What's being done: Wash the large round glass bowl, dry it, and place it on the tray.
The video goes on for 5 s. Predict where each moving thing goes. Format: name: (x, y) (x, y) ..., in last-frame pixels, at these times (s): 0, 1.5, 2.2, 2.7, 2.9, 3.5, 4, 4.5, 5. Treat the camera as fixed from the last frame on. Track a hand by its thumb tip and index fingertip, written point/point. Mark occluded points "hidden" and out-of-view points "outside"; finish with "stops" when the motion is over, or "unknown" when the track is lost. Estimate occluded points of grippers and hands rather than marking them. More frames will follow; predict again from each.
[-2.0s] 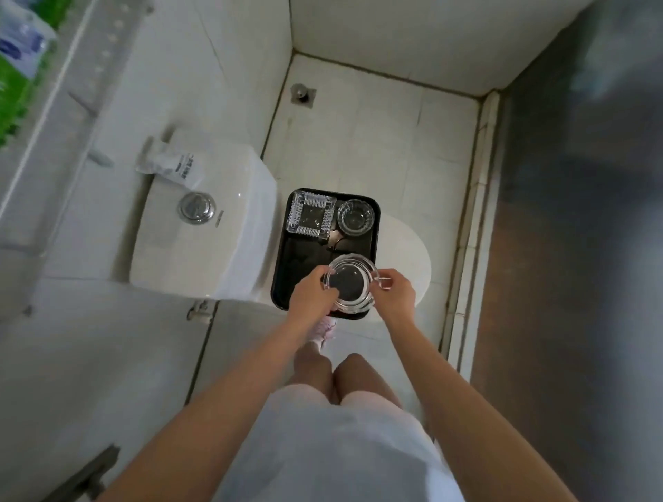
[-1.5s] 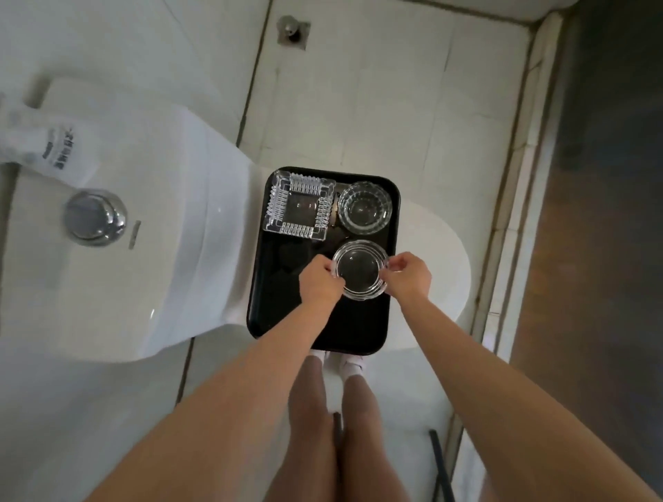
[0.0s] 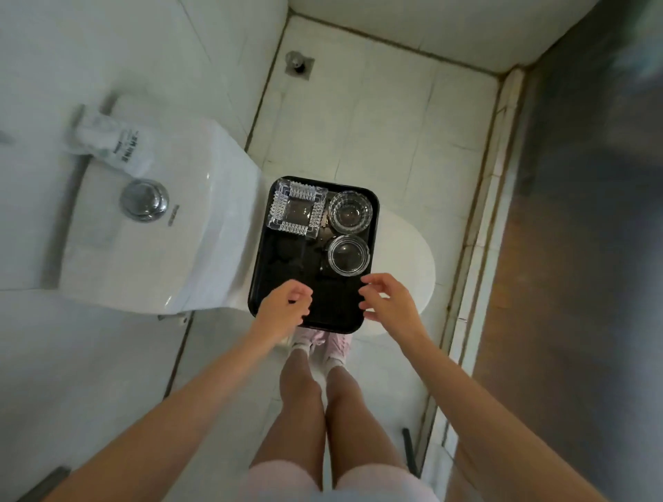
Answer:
left hand: (309, 294)/(313, 295) outside outside outside outside outside outside outside outside
right hand: (365, 288)/(361, 280) outside outside outside outside outside outside outside outside

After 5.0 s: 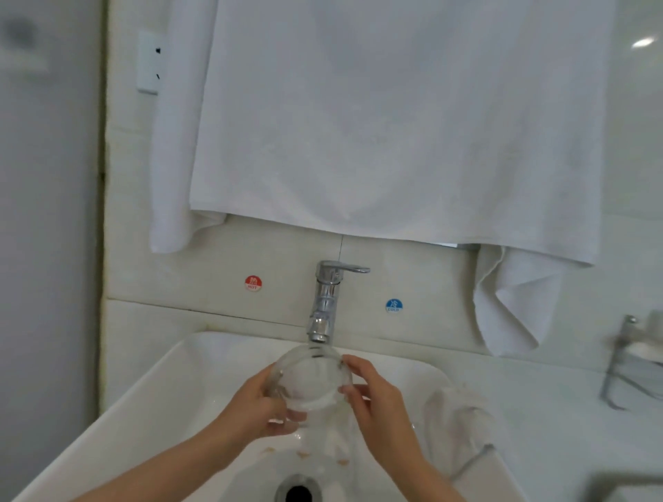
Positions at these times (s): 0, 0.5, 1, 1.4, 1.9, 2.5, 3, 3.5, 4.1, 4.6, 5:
large round glass bowl: (310, 378) (314, 388) (312, 388) (313, 389) (317, 409) (298, 449) (302, 455) (300, 449) (299, 424) (299, 433) (291, 407)
left hand: (286, 419)/(305, 373) (288, 428)/(310, 393) (285, 422)/(306, 404) (286, 424)/(306, 405) (288, 439)/(311, 426) (269, 426)/(276, 432) (279, 421)/(286, 436) (282, 412)/(291, 422) (274, 393)/(286, 402) (271, 397)/(283, 400) (262, 384)/(276, 381)
right hand: (344, 384)/(335, 358) (368, 286)/(350, 299) (357, 267)/(340, 281) (354, 259)/(338, 275) (365, 310)/(353, 328) (284, 404)/(306, 418) (282, 409)/(294, 420) (292, 401)/(306, 416) (314, 388)/(322, 397) (312, 395)/(319, 404) (304, 425)/(296, 422)

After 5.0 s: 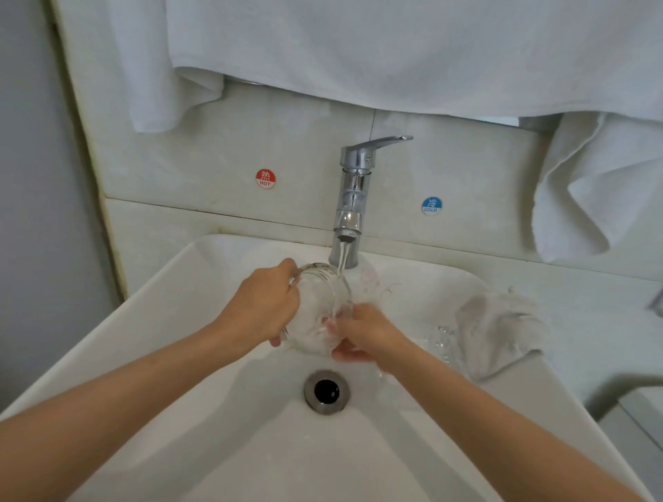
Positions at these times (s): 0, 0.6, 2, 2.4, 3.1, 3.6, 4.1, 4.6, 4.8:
large round glass bowl: (316, 308) (319, 312) (309, 334) (304, 333) (316, 340) (309, 313) (315, 338) (315, 330) (318, 334)
left hand: (283, 285)/(298, 282) (291, 290)/(296, 291) (286, 301)/(281, 323) (278, 304)/(276, 324) (280, 323)/(282, 339) (276, 291)/(277, 310) (305, 293)/(289, 317) (297, 284)/(288, 292) (302, 286)/(291, 296)
right hand: (330, 325)/(321, 323) (348, 308)/(339, 319) (327, 319)/(329, 349) (325, 342)/(314, 331) (329, 313)/(340, 341) (318, 336)/(307, 333) (330, 300)/(331, 312) (335, 302)/(337, 318) (331, 295)/(334, 305)

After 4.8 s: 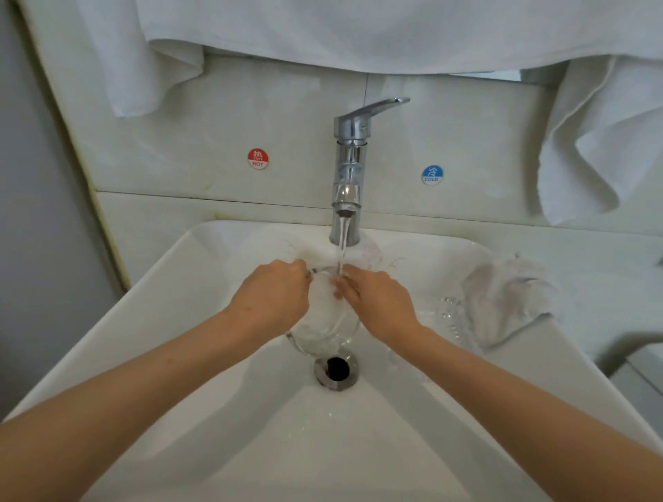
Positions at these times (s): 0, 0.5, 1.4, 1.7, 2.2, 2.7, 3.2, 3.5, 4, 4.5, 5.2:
large round glass bowl: (324, 313) (322, 305) (313, 278) (327, 279) (319, 285) (341, 288) (328, 290) (327, 287) (332, 294) (333, 294) (338, 276)
left hand: (304, 266)/(294, 277) (298, 258)/(291, 267) (286, 238)/(286, 252) (295, 248)/(303, 257) (291, 259)/(302, 263) (345, 332)/(326, 283) (327, 349)/(331, 282) (336, 336)/(335, 278) (341, 336)/(345, 289) (351, 338)/(356, 278) (309, 293)/(314, 278)
right hand: (335, 273)/(339, 284) (343, 280)/(339, 282) (326, 297)/(326, 298) (286, 288)/(277, 338) (345, 272)/(344, 285) (371, 269)/(369, 293) (362, 274)/(362, 298) (364, 273)/(361, 297) (366, 295)/(369, 308) (369, 277)/(373, 302) (361, 259)/(358, 265)

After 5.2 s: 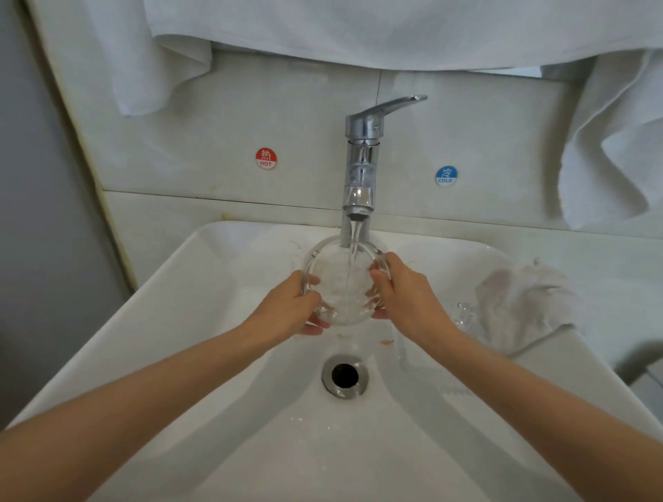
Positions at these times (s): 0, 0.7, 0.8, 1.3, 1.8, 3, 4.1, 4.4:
large round glass bowl: (347, 281) (336, 290) (337, 291) (339, 287) (347, 296) (335, 273) (326, 277) (329, 284)
left hand: (317, 298)/(323, 281) (320, 312)/(336, 310) (324, 312)/(341, 312) (325, 307)/(346, 306) (326, 315)/(348, 309) (309, 280)/(320, 281) (297, 280)/(307, 288) (298, 289)/(309, 291)
right hand: (372, 263)/(368, 269) (320, 332)/(331, 290) (321, 330)/(333, 294) (325, 318)/(349, 279) (320, 340)/(319, 297) (343, 328)/(323, 305) (336, 317)/(349, 294) (335, 328)/(336, 314)

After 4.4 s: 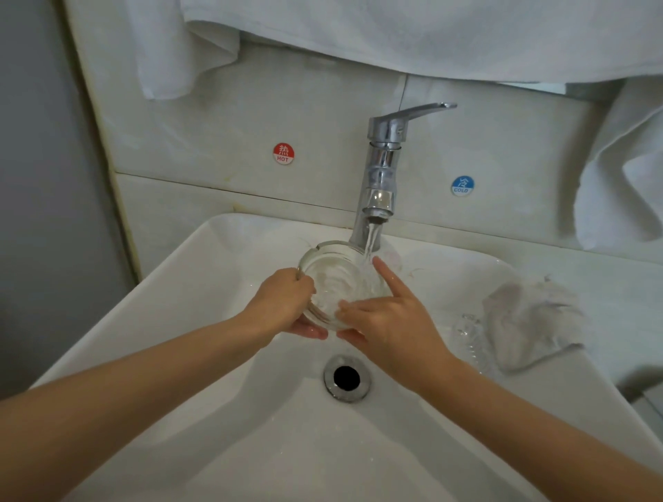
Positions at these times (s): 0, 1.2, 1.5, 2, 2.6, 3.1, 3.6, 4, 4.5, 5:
large round glass bowl: (339, 285) (346, 298) (334, 282) (341, 290) (334, 317) (341, 297) (335, 297) (335, 325) (346, 297) (329, 307)
left hand: (308, 288)/(318, 291) (321, 294)/(327, 301) (312, 253)/(311, 259) (322, 262)/(324, 244) (335, 273)/(331, 258) (319, 268)/(318, 282) (319, 258)/(309, 277) (334, 285)/(332, 273) (317, 275)/(320, 295) (327, 269)/(321, 282)
right hand: (341, 330)/(344, 315) (352, 290)/(340, 278) (374, 290)/(376, 260) (353, 286)/(368, 236) (353, 284)/(326, 268) (367, 269)/(355, 282) (359, 270)/(345, 275) (351, 288)/(317, 260) (358, 287)/(343, 287) (351, 268)/(339, 265)

